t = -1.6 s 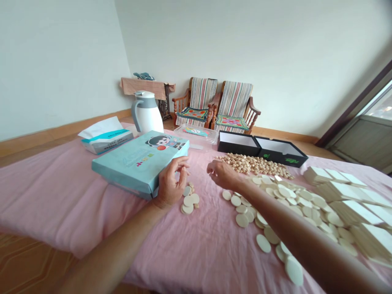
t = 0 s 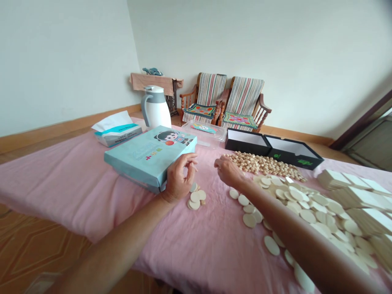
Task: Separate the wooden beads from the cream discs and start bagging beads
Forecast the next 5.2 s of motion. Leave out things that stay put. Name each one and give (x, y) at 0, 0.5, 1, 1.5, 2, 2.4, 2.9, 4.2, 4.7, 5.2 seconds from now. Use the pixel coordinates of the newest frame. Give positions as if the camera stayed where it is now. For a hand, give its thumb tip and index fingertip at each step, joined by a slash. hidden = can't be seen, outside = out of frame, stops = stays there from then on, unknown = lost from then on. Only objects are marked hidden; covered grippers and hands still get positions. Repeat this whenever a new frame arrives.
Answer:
cream disc: (194, 197) (194, 197) (194, 197) (194, 197) (195, 193) (236, 189) hidden hidden hidden hidden
cream disc: (194, 187) hidden hidden hidden hidden hidden hidden (197, 185) (224, 192) hidden
left hand: (193, 165)/(198, 158) (194, 166)/(199, 159) (199, 172)/(205, 168) (205, 181)/(208, 183) (201, 197)/(203, 197) (234, 190)/(236, 187) (199, 200)/(200, 200) (200, 189)/(202, 184) (222, 194)/(230, 189) (195, 183)/(201, 184)
right hand: (220, 169)/(215, 168) (201, 186)/(196, 186) (237, 170)/(233, 167) (275, 190)/(268, 189) (276, 192)/(270, 191) (279, 190)/(271, 191) (277, 192)/(270, 192) (275, 194)/(267, 192) stops

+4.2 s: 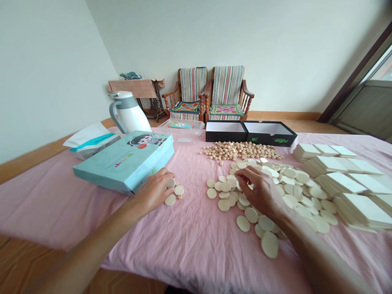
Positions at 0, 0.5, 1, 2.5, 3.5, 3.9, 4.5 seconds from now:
cream disc: (171, 184) (193, 185) hidden hidden hidden hidden hidden
small wooden bead: (180, 197) (180, 197) (180, 197) (180, 197) (182, 194) (201, 164) hidden
left hand: (174, 187)/(177, 181) (193, 187)/(201, 181) (170, 182)/(177, 181) (184, 178)/(188, 180) (181, 195)/(186, 197) (199, 168)/(202, 164) (185, 191)/(189, 189)

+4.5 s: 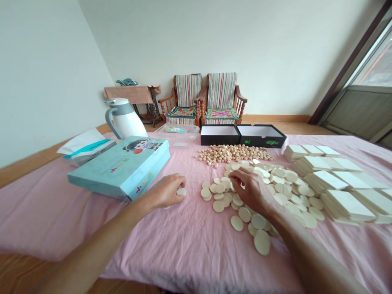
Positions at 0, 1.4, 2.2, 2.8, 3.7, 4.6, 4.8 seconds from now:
pile of cream discs: (265, 196) (265, 196) (265, 196) (269, 198) (262, 192) (255, 193) (255, 193)
cream disc: (166, 207) hidden (209, 199) hidden hidden hidden hidden
left hand: (181, 194)/(184, 191) (174, 188)/(179, 185) (209, 194)/(210, 178) (230, 202)/(228, 173) (274, 246)/(278, 235) (280, 285)/(283, 251) outside/(291, 282)
right hand: (234, 179)/(229, 181) (235, 179)/(231, 181) (236, 178)/(232, 180) (238, 176)/(233, 179) (267, 159)/(261, 159) (255, 160)/(253, 160) (262, 160)/(258, 160)

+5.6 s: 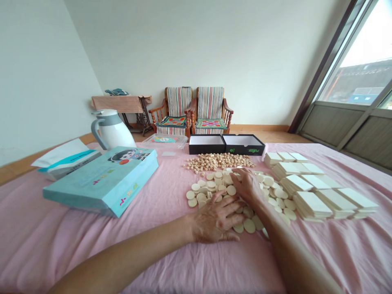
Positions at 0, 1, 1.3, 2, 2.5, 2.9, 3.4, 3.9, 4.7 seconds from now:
pile of cream discs: (241, 198) (237, 199) (236, 196) (232, 196) stops
left hand: (242, 242)/(248, 219) (196, 199)/(198, 184) (194, 196)/(197, 184) (190, 192)/(194, 185) (189, 198)/(194, 187) (180, 185)/(189, 174) (191, 181)/(194, 178) (191, 182)/(194, 182) (190, 182)/(195, 182)
right hand: (232, 174)/(231, 171) (230, 175)/(229, 173) (227, 178)/(226, 176) (238, 162)/(236, 162) (224, 167)/(221, 167) (221, 174)/(217, 174) (226, 177)/(225, 182) (226, 168)/(222, 169) (219, 174)/(215, 175)

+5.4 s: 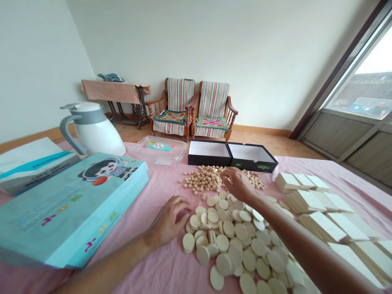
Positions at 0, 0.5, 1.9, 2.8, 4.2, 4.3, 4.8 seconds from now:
cream disc: hidden hidden hidden hidden (205, 218) (205, 217) (177, 208)
left hand: (189, 214)/(195, 212) (191, 214)/(195, 213) (176, 215)/(182, 206) (176, 208)/(182, 202) (209, 225)/(217, 218) (206, 221)/(216, 214) (179, 212)/(182, 204)
right hand: (226, 179)/(220, 178) (219, 161)/(215, 159) (252, 213)/(245, 207) (249, 214)/(244, 211) (248, 216)/(242, 214) stops

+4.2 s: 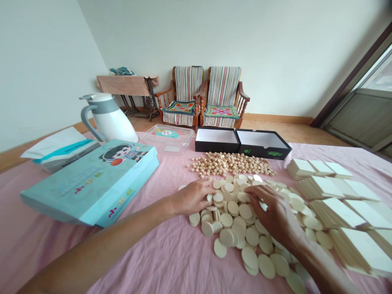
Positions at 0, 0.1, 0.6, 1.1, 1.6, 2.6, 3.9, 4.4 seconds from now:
cream disc: (209, 198) (209, 197) (183, 188) (183, 189) (183, 189) (183, 189) hidden hidden
cream disc: hidden hidden (202, 201) (202, 201) (204, 200) (171, 199) (185, 188) (182, 188)
left hand: (213, 203)/(221, 198) (210, 200)/(219, 195) (185, 191)/(188, 185) (187, 193)/(190, 185) (203, 203)/(206, 202) (171, 202)/(175, 197) (185, 193)/(187, 186) (183, 190)/(185, 180)
right hand: (251, 196)/(245, 194) (251, 196)/(246, 194) (250, 197)/(245, 195) (250, 196)/(245, 194) (251, 197)/(246, 195) (231, 206)/(224, 203) (209, 210)/(209, 216) (229, 187)/(224, 190)

